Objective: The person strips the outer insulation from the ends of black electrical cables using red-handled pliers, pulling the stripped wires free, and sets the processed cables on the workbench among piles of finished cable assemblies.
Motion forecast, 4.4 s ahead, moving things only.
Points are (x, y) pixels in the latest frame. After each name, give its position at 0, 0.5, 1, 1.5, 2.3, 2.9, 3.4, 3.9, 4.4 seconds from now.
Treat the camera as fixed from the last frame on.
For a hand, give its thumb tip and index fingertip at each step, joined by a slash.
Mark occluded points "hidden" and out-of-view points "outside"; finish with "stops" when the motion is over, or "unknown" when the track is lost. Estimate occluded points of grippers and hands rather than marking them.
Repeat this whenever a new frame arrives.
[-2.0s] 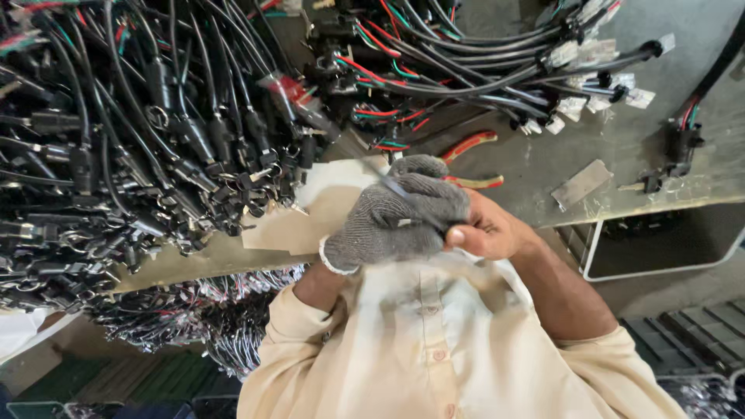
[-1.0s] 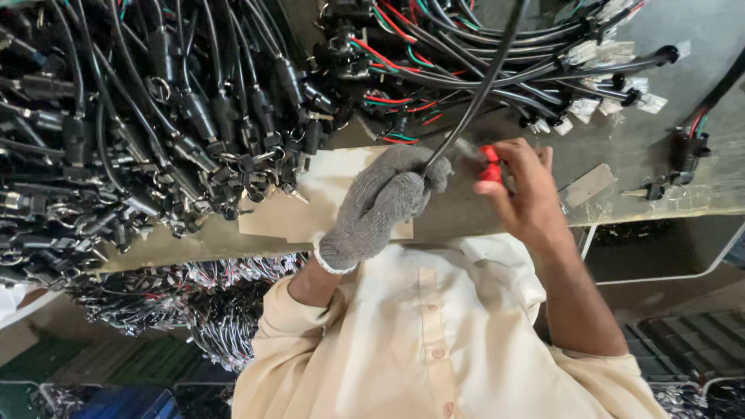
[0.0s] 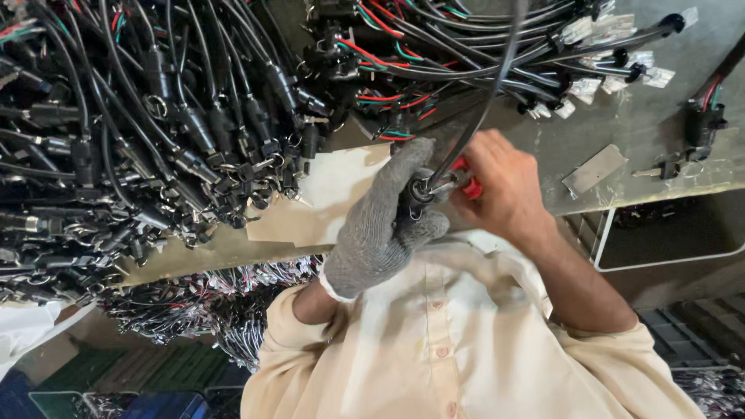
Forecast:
red-handled pliers: (462, 180) (468, 188) (463, 184) (455, 170) (474, 163) stops
black cable with key switch: (477, 122) (483, 119) (493, 113) (482, 109) hidden hidden hidden hidden hidden
black cable with key switch: hidden hidden hidden hidden (432, 105) (509, 158) (407, 207) (528, 240) (537, 210)
left hand: (436, 228)/(420, 153) (433, 193)/(416, 151) (448, 217)/(431, 146) (435, 198)/(414, 138) (376, 129)/(334, 71) (445, 198)/(455, 167) (323, 183)/(376, 172) (506, 256)/(517, 244) (463, 232)/(461, 220)
right hand: (444, 187)/(457, 161) (457, 195)/(471, 175) (449, 187)/(464, 168) (438, 185)/(446, 156) (463, 104)/(456, 93) (527, 167)/(486, 180) (424, 229)/(431, 216) (570, 257)/(505, 259) outside/(731, 181)

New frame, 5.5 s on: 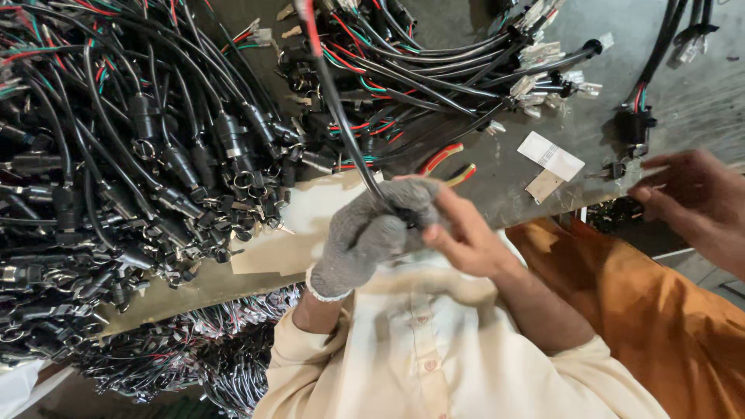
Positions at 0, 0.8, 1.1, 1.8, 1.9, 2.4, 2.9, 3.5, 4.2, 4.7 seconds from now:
red-handled pliers: (440, 169) (440, 169) (440, 169) (440, 169) (440, 169) (440, 169) (440, 169) (440, 169) (457, 182) (445, 185)
black cable with key switch: (355, 151) (325, 199) (335, 179) (325, 164) (342, 195) (374, 113) (341, 88) (366, 90) (456, 135) (456, 145)
left hand: (394, 225)/(407, 198) (423, 211)/(400, 178) (417, 208)/(403, 174) (417, 217)/(422, 185) (415, 233)/(421, 203) (415, 201)/(416, 165) (364, 180)/(373, 154) (371, 177)/(381, 148) (397, 199)/(409, 161) (411, 235)/(389, 166)
right hand: (423, 226)/(413, 184) (430, 199)/(422, 170) (429, 206)/(420, 175) (412, 201)/(407, 203) (410, 218)/(398, 214) (426, 186)/(419, 162) (744, 128)/(660, 47) (442, 217)/(444, 161) (441, 193)/(432, 169) (416, 190)/(437, 169)

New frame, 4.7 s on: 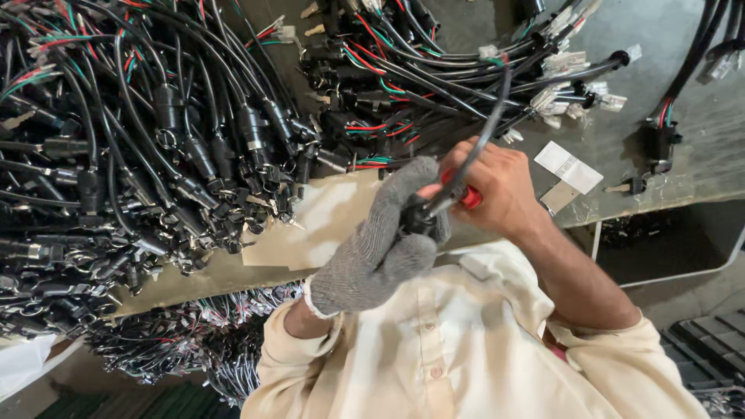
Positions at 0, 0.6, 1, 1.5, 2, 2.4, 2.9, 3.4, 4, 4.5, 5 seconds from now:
red-handled pliers: (463, 192) (453, 191) (449, 197) (458, 202) (426, 179) (454, 169) stops
black cable with key switch: (475, 151) (454, 118) (460, 118) (481, 163) hidden hidden hidden hidden hidden hidden hidden
black cable with key switch: hidden hidden hidden hidden (423, 147) (409, 151) (446, 175) (403, 300) (466, 242) (500, 236) (358, 192)
left hand: (424, 240)/(407, 169) (430, 213)/(402, 160) (414, 204)/(404, 154) (426, 234)/(414, 168) (214, 167)/(134, 139) (371, 181)/(355, 141) (405, 243)/(411, 220) (407, 243)/(422, 199) (447, 265)/(459, 244) (442, 227)/(442, 217) (412, 197)/(397, 166)
right hand: (431, 194)/(454, 174) (447, 201)/(460, 181) (430, 210)/(449, 186) (437, 208)/(443, 187) (402, 202)/(422, 157) (434, 175)/(421, 148) (468, 183)/(465, 149) (411, 301)/(392, 284) (482, 263)/(455, 242) outside/(680, 205) (436, 204)/(434, 174)

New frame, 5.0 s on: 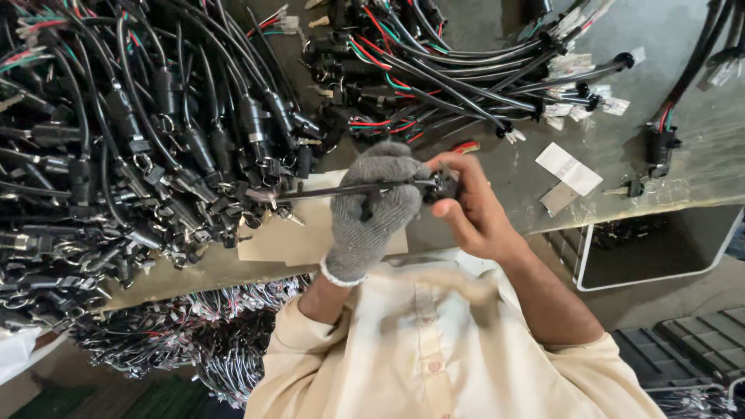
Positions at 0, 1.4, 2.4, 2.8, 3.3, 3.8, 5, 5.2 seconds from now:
red-handled pliers: (463, 150) (463, 150) (498, 195) (463, 196) (457, 198) (460, 207) (449, 178) (449, 178)
black cable with key switch: (361, 189) (330, 199) (471, 124) (490, 135) (458, 128) (488, 128) hidden hidden
left hand: (418, 195)/(404, 164) (429, 243)/(436, 222) (416, 212)/(434, 183) (414, 231)/(416, 178) (430, 225)/(413, 169) (413, 211)/(413, 169) (348, 170)/(318, 130) (370, 167)/(348, 125)
right hand: (439, 203)/(436, 173) (429, 246)/(397, 219) (466, 194)/(462, 188) (426, 189)/(461, 172) (444, 210)/(459, 184) (437, 218)/(455, 195) (411, 96)/(417, 78) (455, 104)/(443, 93)

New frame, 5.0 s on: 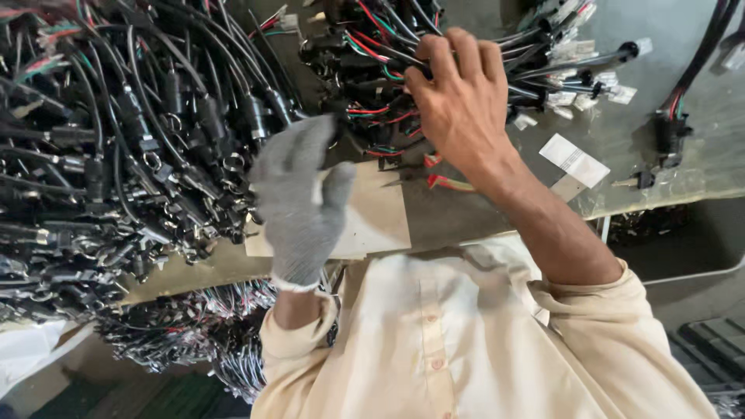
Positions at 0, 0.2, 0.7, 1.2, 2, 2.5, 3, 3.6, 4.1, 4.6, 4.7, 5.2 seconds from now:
black cable with key switch: (428, 68) (431, 79) (439, 164) (433, 222) (431, 180) (533, 233) (320, 145) (302, 173) (326, 135) (384, 120) (384, 114) (362, 102)
left hand: (347, 165)/(317, 126) (368, 161)/(344, 120) (420, 228)/(430, 201) (417, 185)/(439, 156) (430, 208)/(448, 186) (478, 255)/(479, 239) (413, 184)/(409, 161) (428, 201)/(413, 175) (430, 196)/(407, 161) (418, 180)/(418, 154) (418, 179)/(414, 139) (351, 125)/(384, 115)
right hand: (409, 91)/(414, 73) (452, 96)/(438, 85) (468, 157)/(444, 155) (422, 304)/(397, 293) (465, 208)/(457, 172) (697, 220)/(683, 205) (429, 199)/(424, 164) (451, 197)/(437, 164) (447, 198)/(437, 166) (439, 194)/(426, 204) (442, 194)/(429, 205) (425, 208)/(422, 194)

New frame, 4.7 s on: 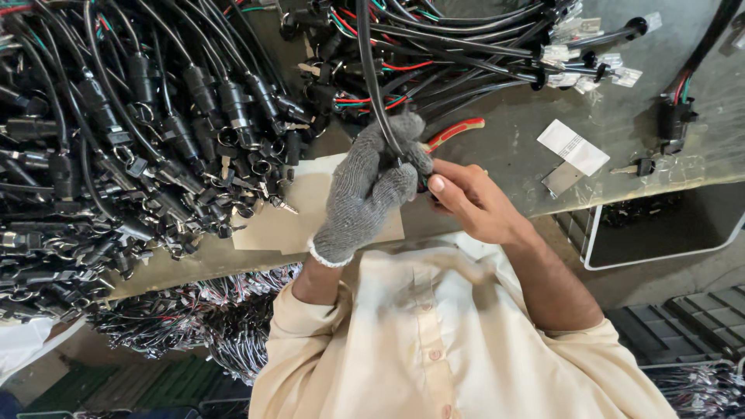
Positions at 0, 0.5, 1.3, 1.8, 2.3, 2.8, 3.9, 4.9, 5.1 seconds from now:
red-handled pliers: (447, 140) (447, 140) (447, 140) (447, 140) (447, 140) (447, 140) (447, 140) (425, 166) (443, 166)
black cable with key switch: (375, 99) (350, 87) (515, 217) (332, 102) (321, 141) (324, 181) (310, 179) (368, 85) (434, 99)
left hand: (412, 170)/(407, 127) (339, 113)/(375, 102) (467, 233)/(472, 218) (410, 148)/(407, 124) (406, 161)/(397, 141) (426, 187)/(395, 142) (428, 206)/(436, 172) (372, 171)/(384, 150) (387, 185)/(402, 161)
right hand: (436, 184)/(423, 194) (418, 198)/(415, 183) (710, 133)/(648, 139) (426, 166)/(463, 128) (430, 172)/(441, 145) (437, 183)/(430, 154) (431, 191)/(419, 191) (427, 188)/(443, 146) (449, 196)/(452, 162)

